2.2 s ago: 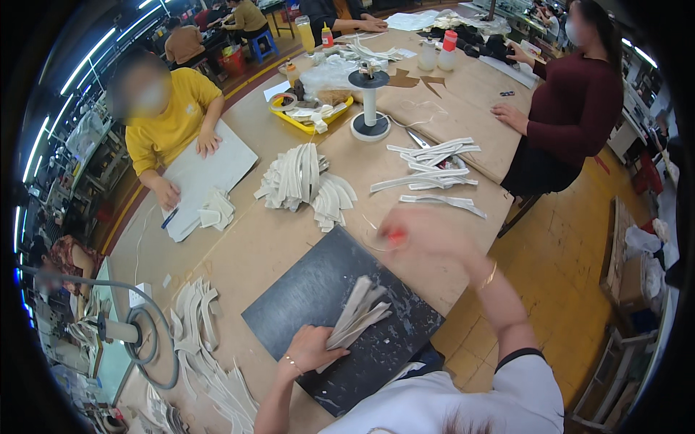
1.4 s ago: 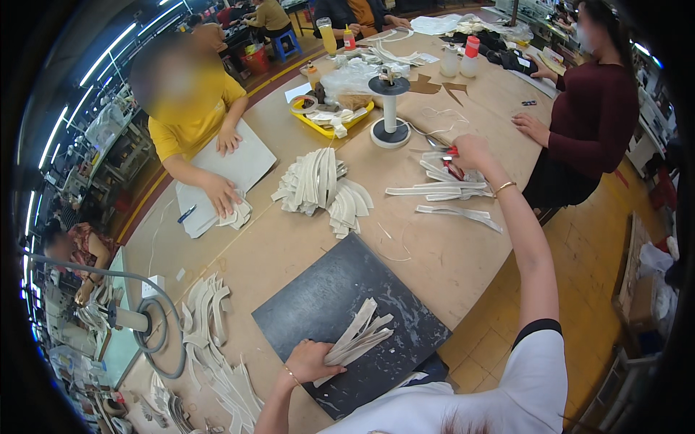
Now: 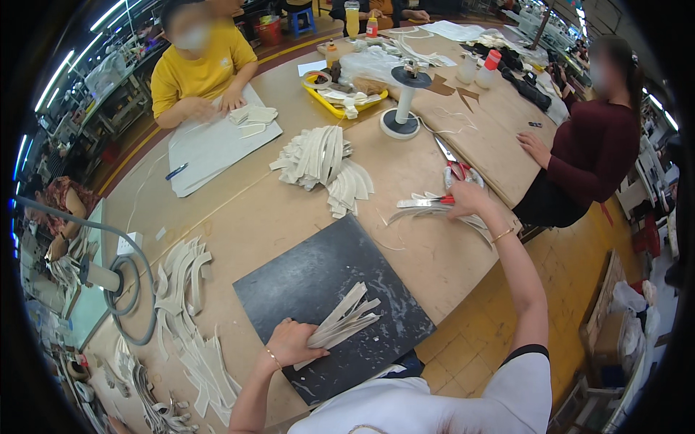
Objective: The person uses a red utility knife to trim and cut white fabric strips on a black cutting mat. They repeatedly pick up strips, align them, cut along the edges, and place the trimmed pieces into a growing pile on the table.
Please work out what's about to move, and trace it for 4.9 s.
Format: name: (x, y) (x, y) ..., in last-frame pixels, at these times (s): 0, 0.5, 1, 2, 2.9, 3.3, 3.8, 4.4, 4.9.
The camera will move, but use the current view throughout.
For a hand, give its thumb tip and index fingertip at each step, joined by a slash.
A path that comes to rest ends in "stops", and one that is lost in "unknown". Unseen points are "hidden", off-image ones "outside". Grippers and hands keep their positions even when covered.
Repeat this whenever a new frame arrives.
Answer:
red thread snips: (443, 200) (452, 196) (464, 176) (246, 320) (289, 277) stops
bunch of narrow shiny white strips: (437, 208) (434, 205) (455, 198) (190, 370) (154, 385) stops
bunch of wide tapered white-edged fabric pieces: (211, 374) (211, 374) (211, 374) (211, 376) (200, 390) (192, 393) (185, 395) (192, 389) (189, 394)
left hand: (328, 354)/(317, 340) (333, 352)/(323, 336) (305, 323)/(278, 303) (236, 374)/(213, 385) (214, 392)/(191, 391) (222, 389)/(212, 389) (222, 391)/(218, 389) (223, 392)/(208, 387) (225, 400)/(220, 400)
right hand: (453, 219)/(454, 200) (455, 218)/(457, 196) (465, 194)/(464, 173) (235, 337)/(242, 332) (283, 267)/(281, 249) (217, 361)/(204, 359) (228, 375)/(222, 376) (218, 362)/(209, 355) (218, 376)/(209, 367)

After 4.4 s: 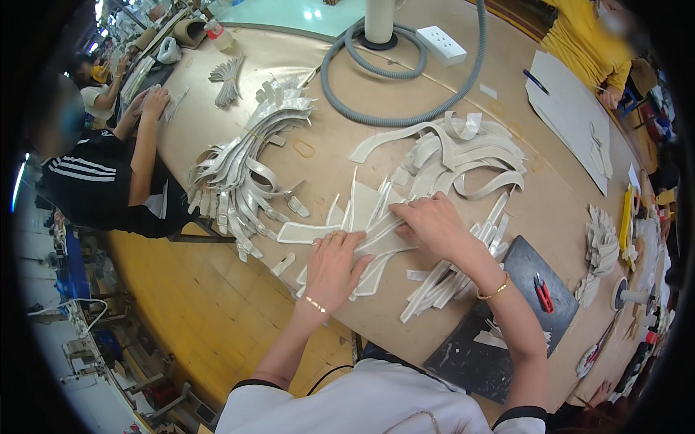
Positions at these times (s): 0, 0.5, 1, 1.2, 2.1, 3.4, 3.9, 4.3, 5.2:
bunch of wide tapered white-edged fabric pieces: (364, 233) (361, 239) (360, 233) (365, 226) (375, 243) (372, 238) (363, 247) (360, 244) (370, 249)
left hand: (368, 259)/(360, 237) (365, 273)/(355, 261) (348, 231)/(329, 213) (336, 222)/(333, 214) (392, 268)/(398, 246) (382, 264)/(361, 233) (404, 285)/(405, 263) (394, 282)/(396, 250) (368, 260)/(335, 226)
right hand: (403, 236)/(403, 219) (399, 255)/(400, 235) (365, 218)/(366, 197) (377, 216)/(374, 190) (435, 273)/(430, 230) (414, 255)/(411, 228) (426, 276)/(411, 236) (422, 265)/(406, 238) (396, 272)/(391, 266)

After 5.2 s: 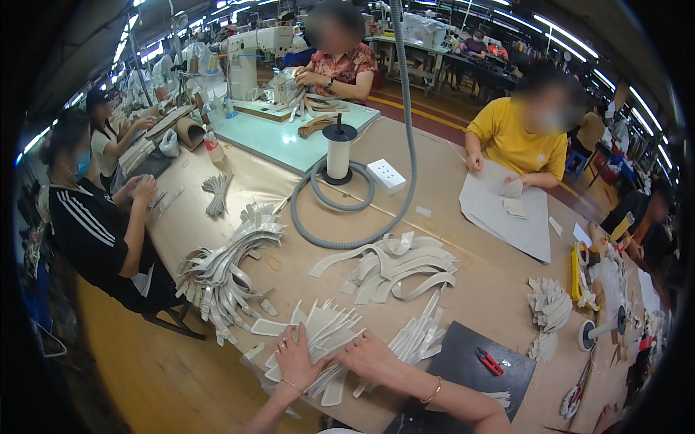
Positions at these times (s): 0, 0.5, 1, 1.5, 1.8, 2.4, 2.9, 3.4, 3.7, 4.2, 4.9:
bunch of wide tapered white-edged fabric pieces: (326, 342) (330, 323) (325, 323) (324, 326) (324, 327) (320, 331) (321, 334) (321, 335) (323, 337) (322, 340) (330, 346)
left hand: (326, 354)/(298, 326) (327, 325)/(305, 302) (335, 349)/(336, 341) (316, 330)/(307, 322) (329, 346)/(328, 336) (295, 317)/(290, 306) (305, 333)/(309, 323) (326, 321)/(328, 311) (311, 304)/(311, 298) (314, 357)/(319, 348) (336, 358)/(334, 346)
right hand: (349, 360)/(345, 356) (359, 346)/(352, 340) (365, 345)/(359, 339) (357, 354)/(343, 347) (353, 353)/(349, 346) (347, 366)/(338, 357) (338, 355)/(334, 348) (338, 354)/(335, 349) (344, 366)/(335, 358) (350, 359)/(338, 346) (353, 357)/(344, 346)

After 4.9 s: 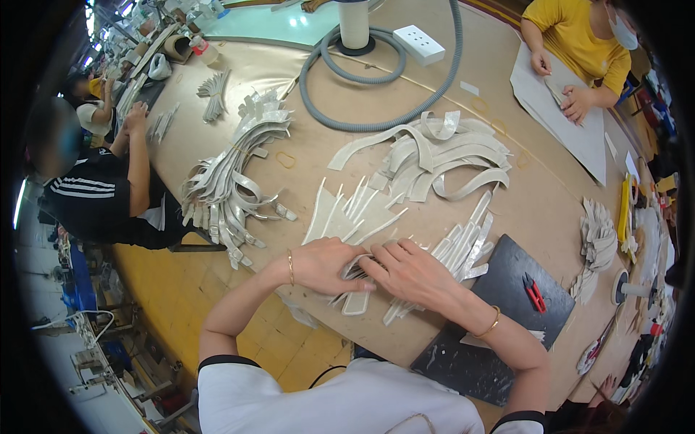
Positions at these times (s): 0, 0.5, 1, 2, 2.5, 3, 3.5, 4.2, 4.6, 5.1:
bunch of wide tapered white-edged fabric pieces: (356, 260) (357, 270) (373, 285) (356, 294) (367, 301) (405, 318) (409, 306) (403, 310) (398, 306) (392, 305)
left hand: (364, 276)/(363, 256) (352, 256)/(355, 260) (369, 273)/(371, 257) (329, 243)/(333, 230) (373, 321)/(393, 294) (403, 336)/(414, 311) (419, 285)/(430, 272) (446, 261)/(448, 238) (439, 262)/(438, 233) (418, 322)/(416, 269)
right hand: (383, 274)/(373, 261) (397, 272)/(392, 261) (413, 294)/(401, 285) (386, 289)/(373, 282) (388, 299)/(376, 266) (416, 309)/(446, 260) (411, 286)/(430, 239) (394, 285)/(403, 236) (403, 275)/(427, 226) (403, 341)/(398, 292)

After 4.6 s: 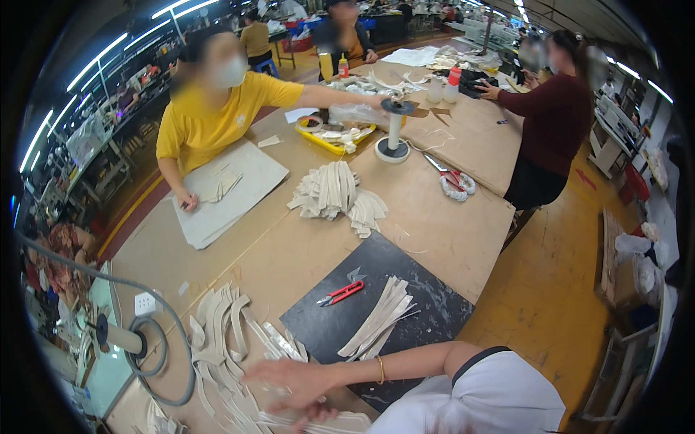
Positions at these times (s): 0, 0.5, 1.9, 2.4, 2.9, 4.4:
bunch of wide tapered white-edged fabric pieces: (315, 418) (296, 429) (306, 402) (306, 392) (304, 397) (298, 408)
left hand: (281, 383)/(272, 369) (308, 420)/(281, 402) (271, 422)/(255, 422) (287, 416)/(270, 417) (298, 427)/(279, 417) (303, 423)/(257, 420)
right hand: (279, 414)/(253, 383) (327, 431)/(294, 419) (318, 413)/(303, 411) (306, 407)/(300, 404) (302, 410)/(293, 405) (297, 422)/(296, 417)

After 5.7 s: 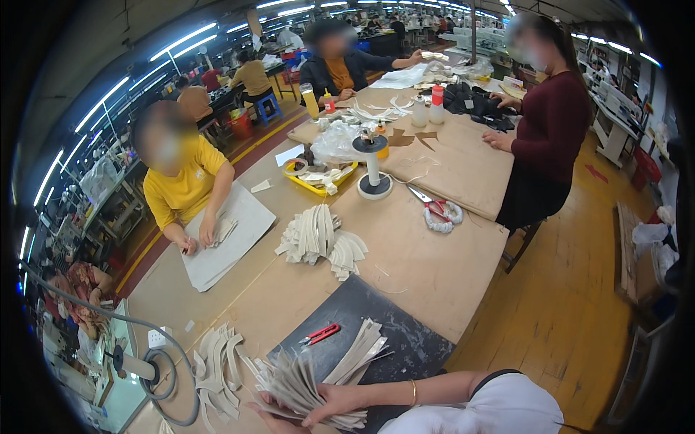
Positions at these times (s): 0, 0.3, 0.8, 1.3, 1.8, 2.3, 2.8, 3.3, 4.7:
bunch of wide tapered white-edged fabric pieces: (306, 394) (307, 388) (292, 395) (301, 401) (334, 410) (303, 402) (258, 423) (268, 395) (299, 386)
yellow rubber band: hidden hidden hidden hidden hidden hidden (245, 308) (265, 364) (326, 316)
left hand: (247, 402)/(256, 389) (261, 397)/(272, 370) (264, 392)/(281, 371) (267, 411)/(290, 380) (301, 414)/(347, 393) (321, 410)/(327, 393) (265, 427)/(264, 411) (282, 393)/(281, 385) (313, 393)/(321, 384)
right hand: (307, 418)/(292, 399) (322, 417)/(294, 389) (324, 430)/(312, 420) (307, 399)/(289, 358) (323, 402)/(290, 381) (290, 380)/(264, 351) (238, 305)/(240, 297) (260, 353)/(260, 363) (323, 340)/(308, 276)

